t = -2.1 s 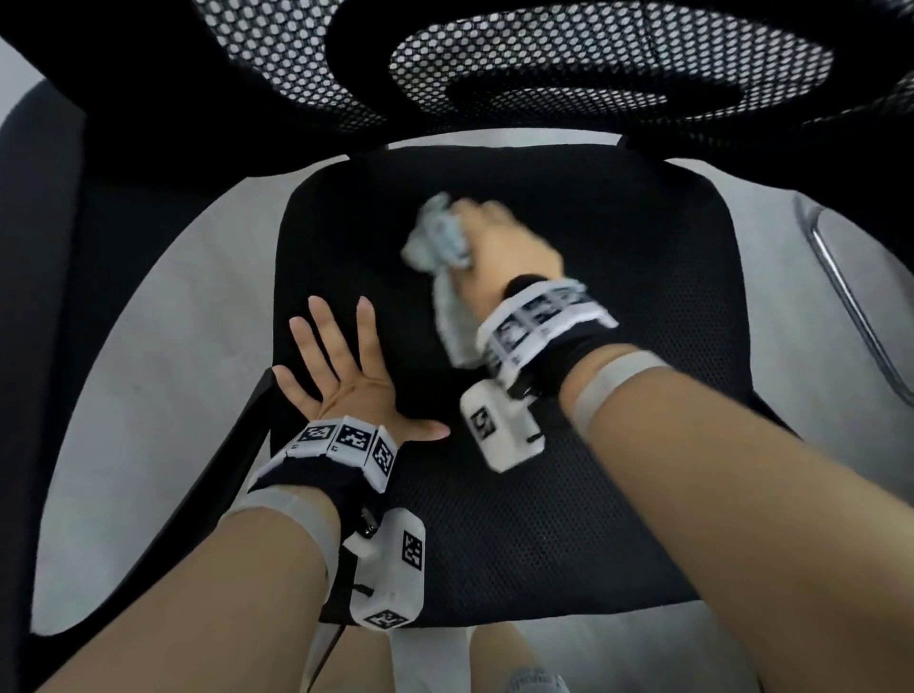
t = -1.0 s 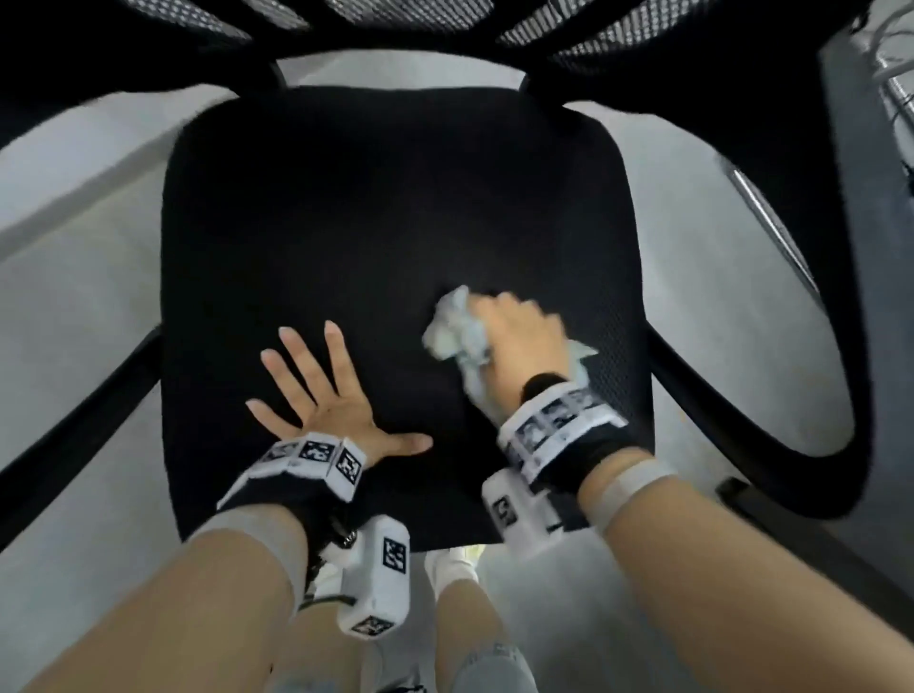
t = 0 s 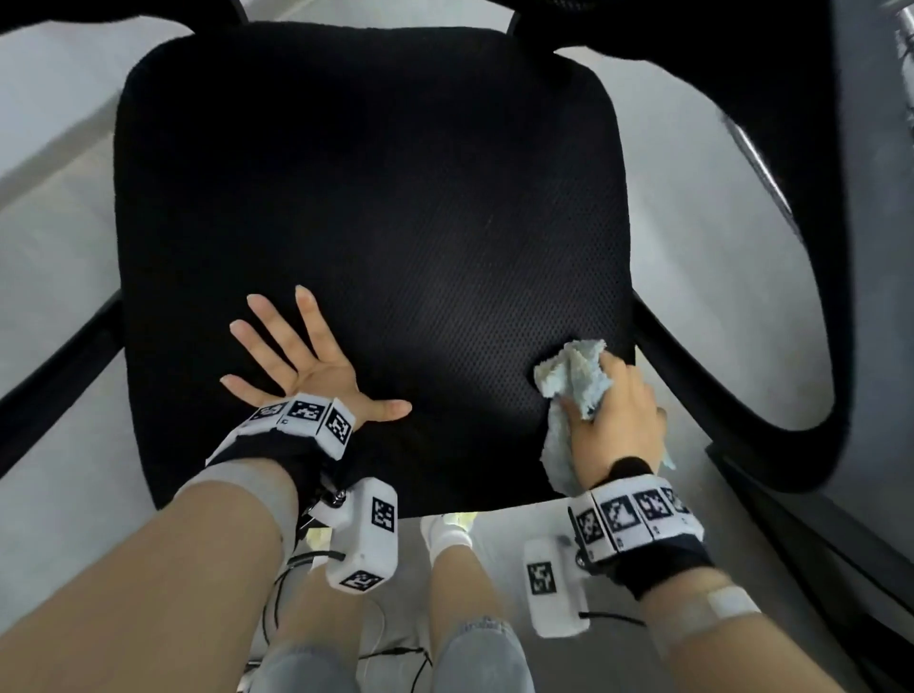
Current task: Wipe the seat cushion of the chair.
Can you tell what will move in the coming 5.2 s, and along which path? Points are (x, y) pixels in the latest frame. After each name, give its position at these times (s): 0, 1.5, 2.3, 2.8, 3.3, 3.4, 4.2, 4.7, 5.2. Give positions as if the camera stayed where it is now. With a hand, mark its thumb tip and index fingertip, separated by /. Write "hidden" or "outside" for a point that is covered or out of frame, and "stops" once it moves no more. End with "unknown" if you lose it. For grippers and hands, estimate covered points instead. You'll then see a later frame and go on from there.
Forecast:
light blue cleaning cloth: (574, 393) (411, 408) (359, 354) (293, 349) (225, 186) (357, 87) (268, 149) (260, 95) (449, 131)
left hand: (423, 406)/(296, 284) (394, 456)/(306, 319) (321, 418)/(193, 279) (307, 443)/(156, 302) (307, 445)/(151, 305) (305, 448)/(148, 302) (307, 445)/(154, 307) (313, 433)/(162, 303) (312, 440)/(152, 297)
right hand: (565, 390)/(590, 351) (401, 415)/(427, 373) (333, 380)/(323, 380) (295, 402)/(233, 356) (237, 230)/(205, 176) (324, 136)/(338, 77) (276, 219)/(229, 139) (266, 178)/(220, 88) (405, 193)/(409, 112)

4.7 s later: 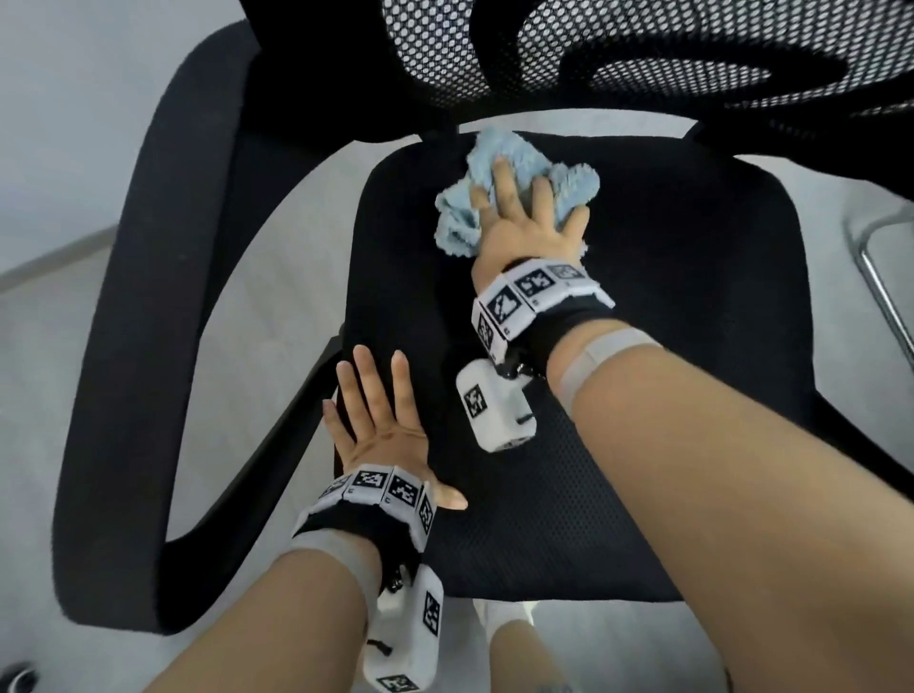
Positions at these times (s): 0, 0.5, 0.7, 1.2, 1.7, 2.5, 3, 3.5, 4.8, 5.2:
light blue cleaning cloth: (511, 189) (671, 247) (492, 335) (526, 426) (563, 462) (547, 526) (582, 494) (713, 289) (495, 435) (518, 507)
left hand: (477, 496)/(383, 348) (474, 502)/(382, 342) (473, 486)/(379, 352) (399, 523)/(395, 425) (374, 515)/(398, 423) (385, 522)/(399, 428) (456, 535)/(405, 426) (489, 519)/(442, 403) (455, 529)/(399, 405) (393, 519)/(381, 412)
right hand: (492, 255)/(477, 177) (610, 291)/(631, 222) (495, 390)/(449, 322) (507, 478)/(484, 405) (537, 522)/(529, 441) (568, 572)/(512, 518) (573, 545)/(541, 470) (676, 355)/(684, 264) (494, 500)/(437, 440) (519, 526)/(517, 507)

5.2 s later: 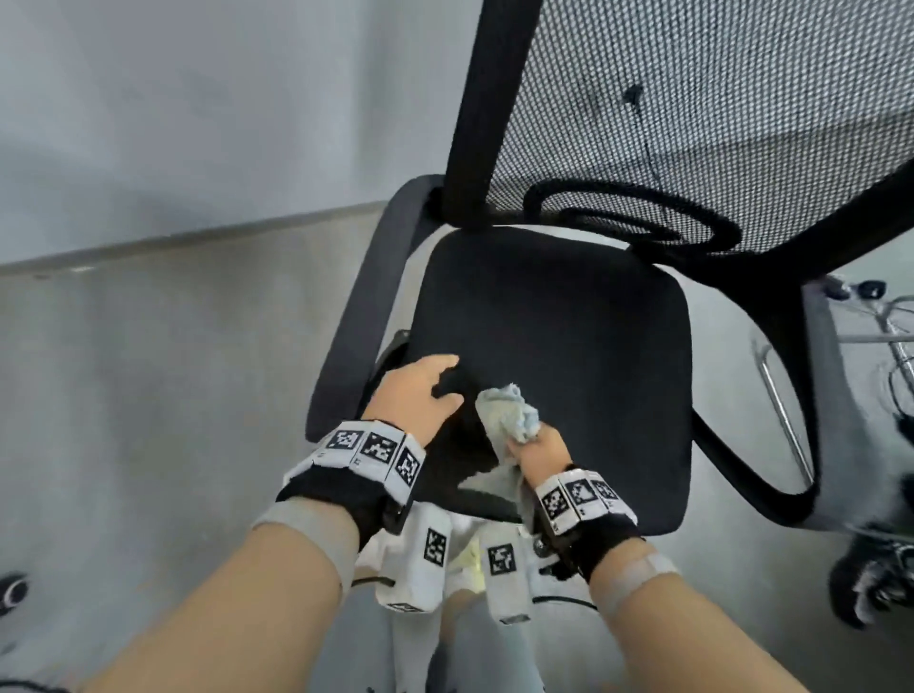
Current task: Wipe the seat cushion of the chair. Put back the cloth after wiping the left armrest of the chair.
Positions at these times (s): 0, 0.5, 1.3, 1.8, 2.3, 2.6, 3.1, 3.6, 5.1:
light blue cleaning cloth: (506, 429) (405, 238) (374, 323) (349, 423) (353, 418) (366, 369) (364, 400) (369, 356) (765, 549)
left hand: (459, 393)/(456, 351) (331, 355)/(336, 346) (333, 372)/(329, 368) (321, 388)/(326, 380) (319, 392)/(317, 388) (321, 388)/(317, 384) (320, 379)/(325, 370) (321, 383)/(317, 379) (781, 489)/(725, 436)
right hand: (506, 434)/(504, 433) (409, 267)/(398, 239) (375, 338)/(359, 311) (345, 429)/(332, 422) (358, 452)/(326, 414) (371, 429)/(340, 365) (371, 436)/(338, 381) (376, 393)/(348, 340) (775, 550)/(749, 526)

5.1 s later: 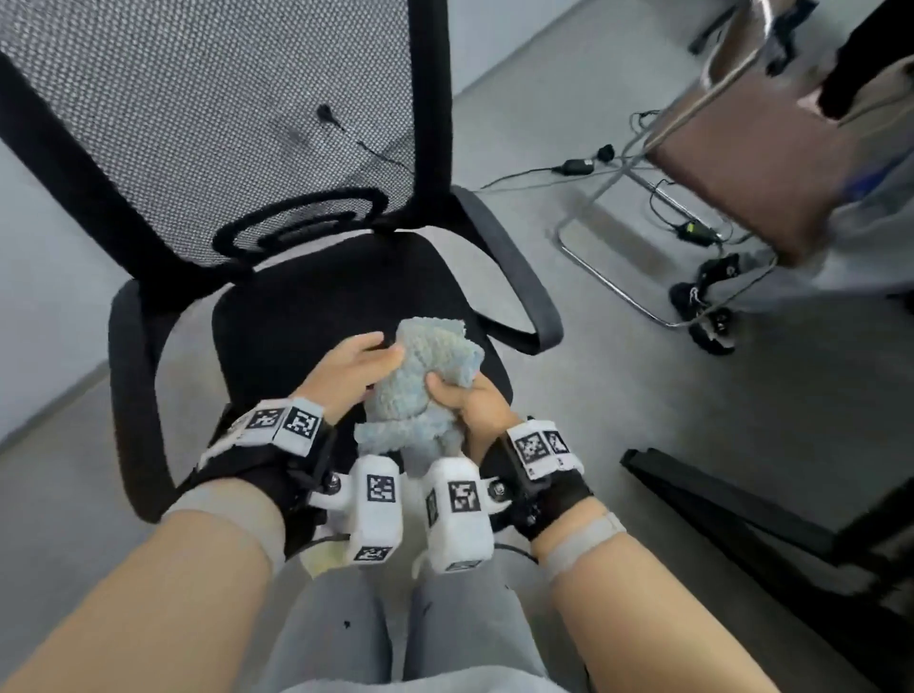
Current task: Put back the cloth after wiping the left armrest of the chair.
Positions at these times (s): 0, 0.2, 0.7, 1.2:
light blue cleaning cloth: (424, 383) (565, 396) (842, 632) outside
left hand: (397, 344)/(385, 332) (570, 362)/(535, 357) (895, 644)/(822, 586) outside
right hand: (415, 380)/(405, 376) (569, 388)/(555, 377) (869, 653)/(847, 611) outside

